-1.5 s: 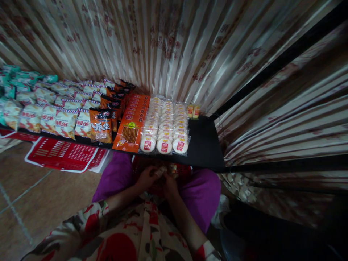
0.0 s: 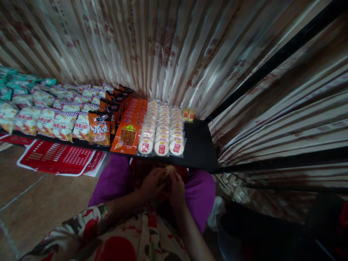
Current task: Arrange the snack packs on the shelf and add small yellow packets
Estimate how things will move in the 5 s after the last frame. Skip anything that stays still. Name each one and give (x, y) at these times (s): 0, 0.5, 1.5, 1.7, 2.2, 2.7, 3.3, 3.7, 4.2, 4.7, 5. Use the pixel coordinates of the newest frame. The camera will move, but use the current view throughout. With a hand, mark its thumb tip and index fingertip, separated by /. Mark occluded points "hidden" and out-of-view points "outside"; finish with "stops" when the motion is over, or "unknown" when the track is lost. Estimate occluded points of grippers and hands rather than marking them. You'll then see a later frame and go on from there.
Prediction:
small yellow snack packet: (167, 171) (164, 168) (163, 165) (165, 165) (175, 159) (188, 150) (201, 140) (201, 135) (203, 128) (202, 122) (202, 119)
left hand: (162, 185)/(167, 173) (162, 176)/(162, 169) (163, 159)/(161, 165) (165, 159)/(163, 165) (177, 158)/(174, 161) (186, 153)/(186, 154) (198, 143)/(199, 143) unknown
right hand: (170, 172)/(169, 171) (169, 172)/(170, 167) (166, 171)/(166, 161) (168, 170)/(168, 161) (176, 164)/(178, 160) (187, 157)/(190, 154) (200, 146)/(201, 145) (200, 142)/(201, 140) (202, 135)/(202, 133) (201, 128)/(202, 126) (200, 123)/(202, 123)

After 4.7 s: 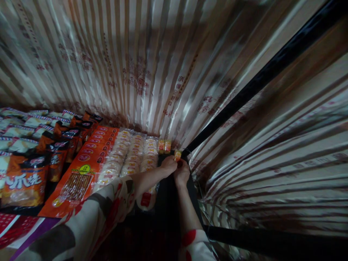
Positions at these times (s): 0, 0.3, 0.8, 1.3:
small yellow snack packet: (177, 156) (177, 152) (175, 147) (174, 147)
right hand: (176, 163)/(178, 160) (175, 157)/(178, 156) (174, 153)/(177, 152) (175, 153)/(176, 151)

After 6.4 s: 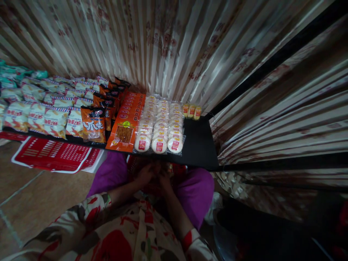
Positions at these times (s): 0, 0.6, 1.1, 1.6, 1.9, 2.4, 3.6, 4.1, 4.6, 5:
small yellow snack packet: hidden (162, 171) (170, 168) (187, 159) (194, 153) (202, 147) (205, 134) (207, 126) (209, 119) (209, 115)
left hand: (153, 174)/(157, 165) (156, 176)/(161, 170) (160, 178)/(167, 171) (178, 170)/(185, 166) (191, 163)/(196, 160) (199, 156)/(203, 152) (207, 141)/(208, 138) unknown

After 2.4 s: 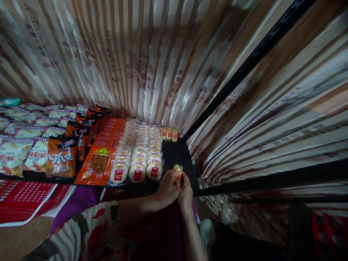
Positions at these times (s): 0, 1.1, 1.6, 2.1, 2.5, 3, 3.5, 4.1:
small yellow snack packet: (178, 171) (181, 157) (183, 148) (184, 141) (183, 137) (181, 136) stops
left hand: (175, 182)/(179, 176) (183, 164)/(184, 161) unknown
right hand: (176, 179)/(179, 172) (181, 164)/(182, 159) unknown

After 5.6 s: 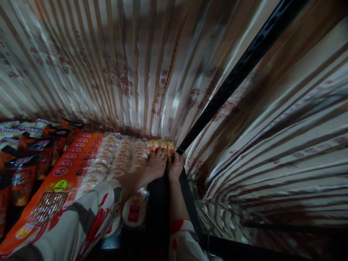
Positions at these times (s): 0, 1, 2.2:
left hand: (162, 167)/(166, 155) (167, 166)/(169, 158) outside/(158, 251)
right hand: (171, 158)/(171, 152) (174, 156)/(172, 156) (154, 248)/(152, 234)

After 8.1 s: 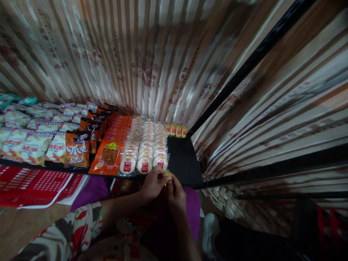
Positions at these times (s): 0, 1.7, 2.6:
small yellow snack packet: (167, 175) hidden (192, 136)
left hand: (165, 177)/(163, 176) (184, 145)/(185, 140) (181, 140)/(186, 137)

